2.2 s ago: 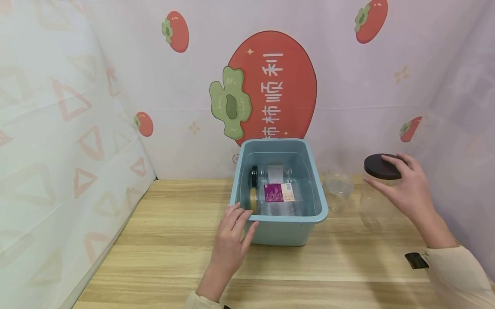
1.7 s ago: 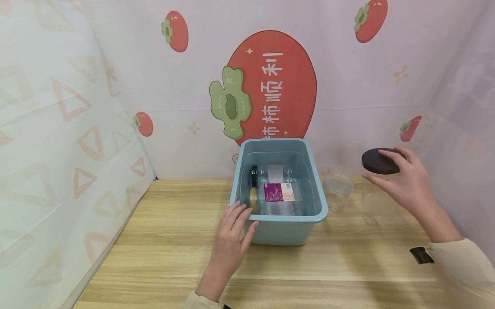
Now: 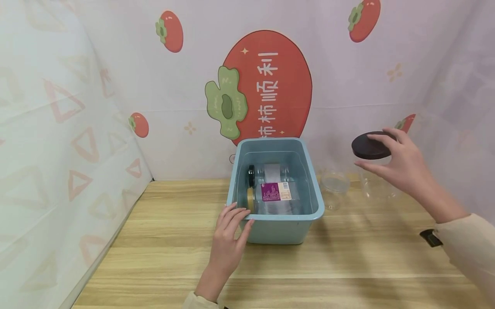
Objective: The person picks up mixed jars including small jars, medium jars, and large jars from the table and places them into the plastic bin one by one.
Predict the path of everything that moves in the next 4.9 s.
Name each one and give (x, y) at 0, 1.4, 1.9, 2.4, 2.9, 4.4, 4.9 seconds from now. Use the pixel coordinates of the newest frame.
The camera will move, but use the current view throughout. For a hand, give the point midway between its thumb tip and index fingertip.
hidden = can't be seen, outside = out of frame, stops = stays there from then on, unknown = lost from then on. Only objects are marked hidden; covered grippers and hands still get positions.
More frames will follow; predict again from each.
large clear jar with black lid: (376, 169) (368, 159) (364, 156) (360, 154) (356, 152) (342, 148) (335, 148)
right hand: (367, 153) (353, 144) (348, 140) (346, 135) (338, 134) (322, 131) (315, 130)

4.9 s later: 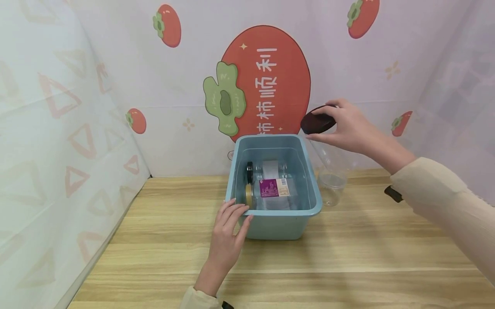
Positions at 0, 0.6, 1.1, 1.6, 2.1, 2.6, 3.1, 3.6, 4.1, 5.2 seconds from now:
large clear jar with black lid: (333, 144) (326, 144) (320, 144) (316, 145) (311, 145) (308, 145) (302, 145) (297, 146) (290, 148) (266, 168)
right hand: (314, 126) (306, 126) (300, 126) (295, 126) (292, 125) (288, 124) (282, 125) (276, 127) (269, 131) (263, 136)

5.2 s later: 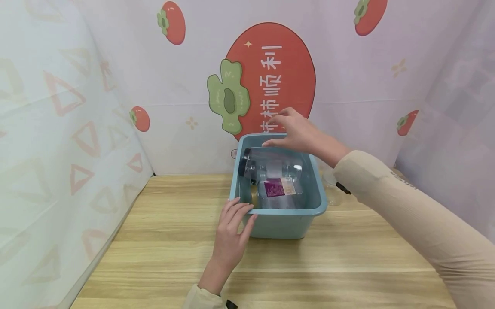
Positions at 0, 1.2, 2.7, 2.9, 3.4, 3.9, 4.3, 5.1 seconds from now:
right hand: (268, 135) (294, 133) (318, 140) (319, 142) (322, 148) (325, 151) (327, 153) (328, 159)

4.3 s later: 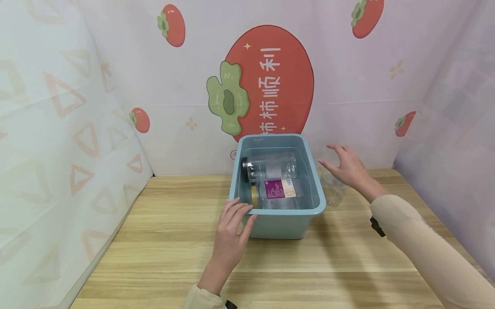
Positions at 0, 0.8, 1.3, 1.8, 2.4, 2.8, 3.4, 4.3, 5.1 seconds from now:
right hand: (326, 153) (326, 160) (326, 165) (327, 168) (328, 172) (329, 175) stops

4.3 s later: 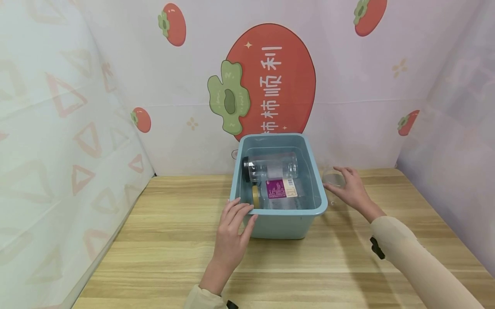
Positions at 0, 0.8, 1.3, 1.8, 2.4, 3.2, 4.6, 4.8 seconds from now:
small clear jar with translucent lid: (334, 188) (336, 187) (337, 186) (338, 184) (339, 183) (340, 182) (342, 176) (343, 175)
right hand: (331, 177) (333, 175) (334, 174) (334, 173) (334, 172) (337, 171) (338, 166) (339, 164)

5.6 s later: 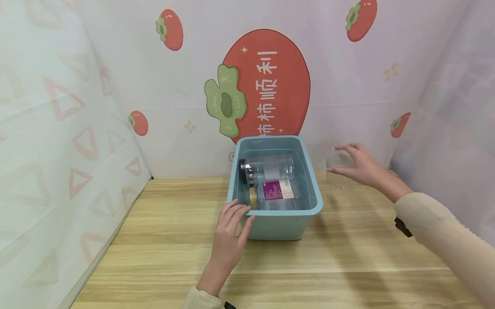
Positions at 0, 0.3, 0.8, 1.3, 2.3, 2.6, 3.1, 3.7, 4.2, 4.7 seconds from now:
small clear jar with translucent lid: (339, 169) (339, 168) (338, 165) (337, 163) (334, 158) (334, 156) (333, 153) (330, 151) (327, 150) hidden
right hand: (334, 160) (335, 158) (333, 155) (332, 154) (329, 149) (328, 147) (326, 145) (323, 143) (319, 143) unknown

